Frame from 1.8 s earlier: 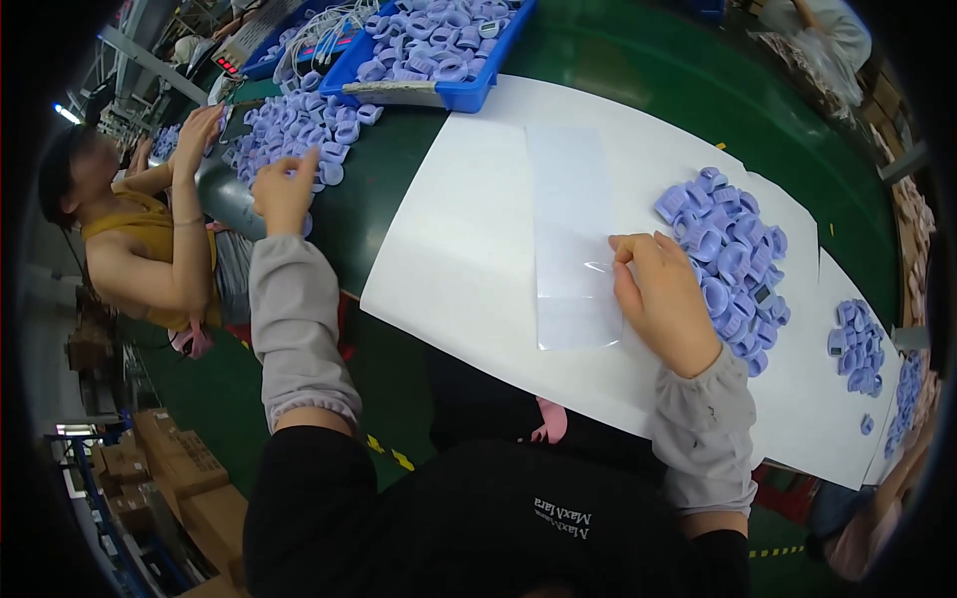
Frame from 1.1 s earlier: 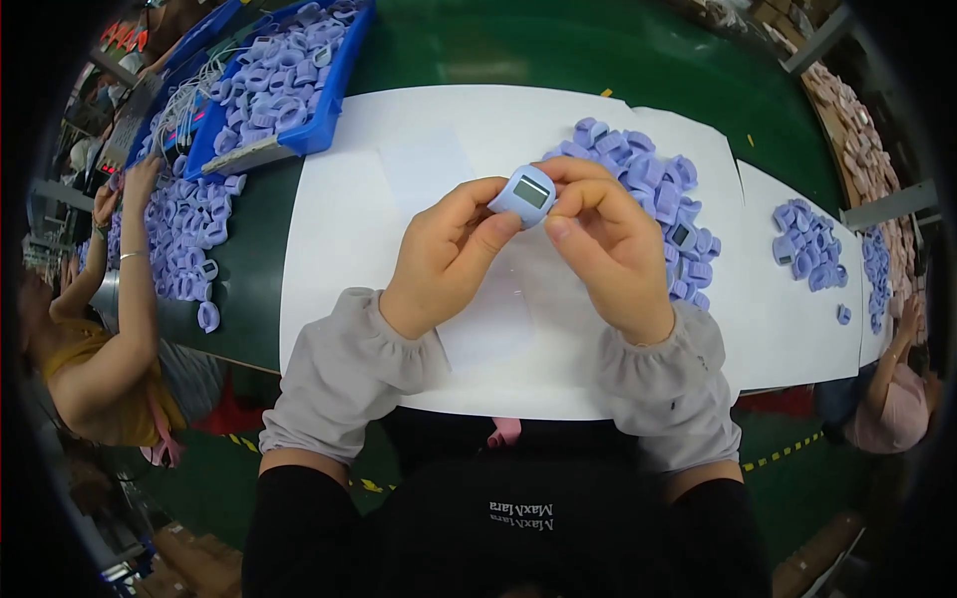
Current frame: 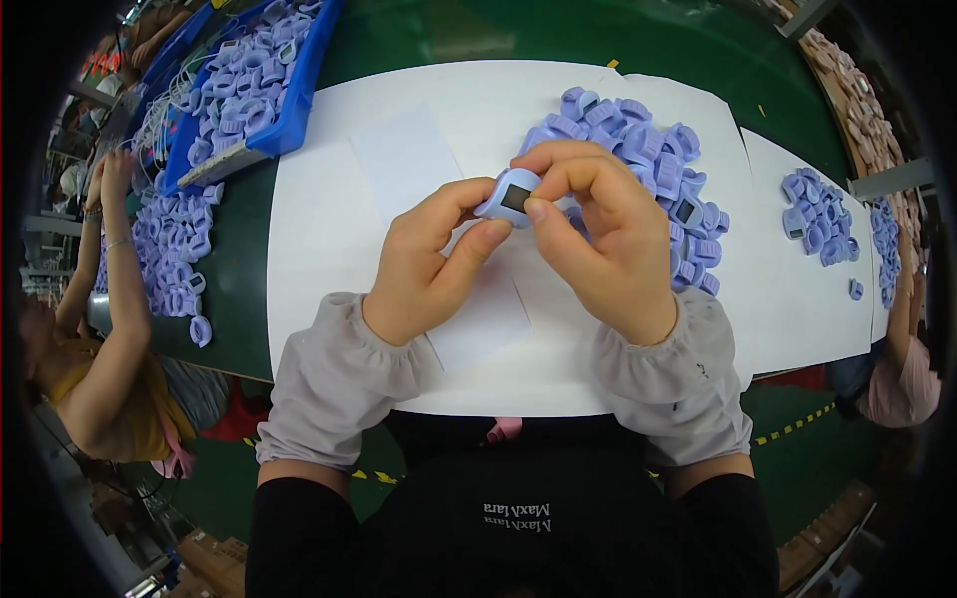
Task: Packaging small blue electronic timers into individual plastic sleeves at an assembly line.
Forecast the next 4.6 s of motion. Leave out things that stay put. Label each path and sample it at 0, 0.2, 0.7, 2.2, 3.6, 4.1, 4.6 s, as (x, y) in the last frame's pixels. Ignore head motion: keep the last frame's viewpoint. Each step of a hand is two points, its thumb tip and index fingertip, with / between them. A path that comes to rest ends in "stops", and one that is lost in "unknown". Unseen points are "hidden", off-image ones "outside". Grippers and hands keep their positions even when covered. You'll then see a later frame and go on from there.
clear plastic sheet: (437, 236) (437, 236) (437, 236) (437, 236) (406, 225) (383, 222) (383, 222)
small blue timer: (513, 197) (512, 197) (508, 194) (569, 254) stops
small blue timer: hidden hidden hidden hidden (276, 279) (370, 290) (404, 260)
left hand: (502, 227)/(501, 190) (501, 233)/(504, 195) (498, 227)/(511, 195) (422, 218)/(372, 149) (284, 280)/(274, 285) (369, 283)/(384, 279) (401, 293)/(424, 253)
right hand: (540, 210)/(540, 196) (535, 209)/(526, 180) (544, 207)/(527, 143) (656, 287)/(695, 234) (469, 282)/(443, 242) (427, 279)/(408, 256) (425, 292)/(396, 229)

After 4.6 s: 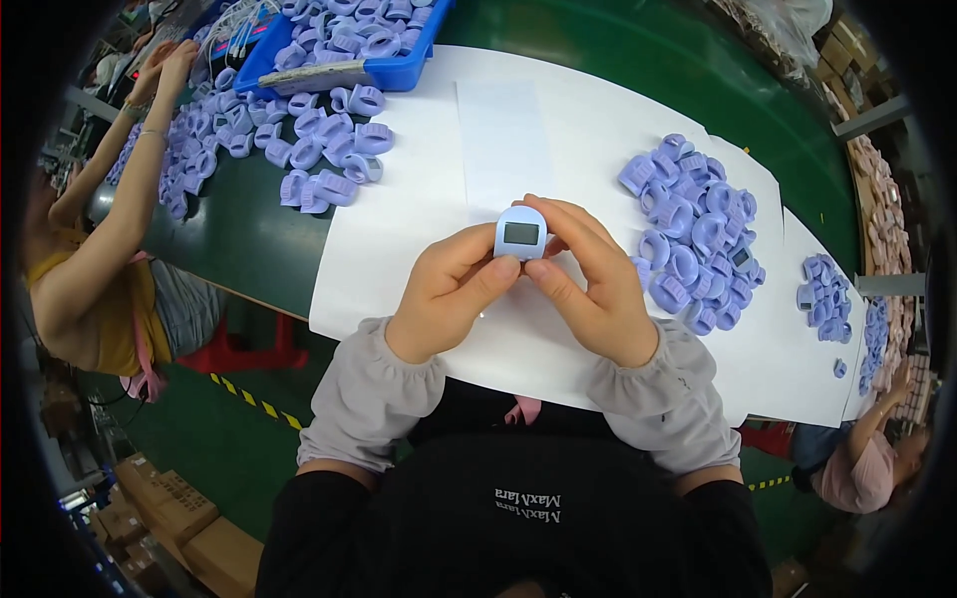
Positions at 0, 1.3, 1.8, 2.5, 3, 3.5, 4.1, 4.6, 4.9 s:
small blue timer: (520, 233) (478, 205) (492, 188) (489, 187) (516, 231) (516, 238) (515, 237) (530, 248) (566, 237)
left hand: (508, 263)/(532, 233) (492, 261)/(477, 205) (501, 240)/(486, 192) (498, 232)/(480, 190) (508, 252)/(514, 229) (511, 264)/(521, 244) (509, 264)/(517, 244) (521, 282)/(525, 256) (392, 178)/(375, 163)
right hand: (536, 268)/(526, 203) (537, 266)/(529, 235) (539, 236)/(531, 210) (531, 240)/(533, 230) (543, 258)/(548, 250) unknown

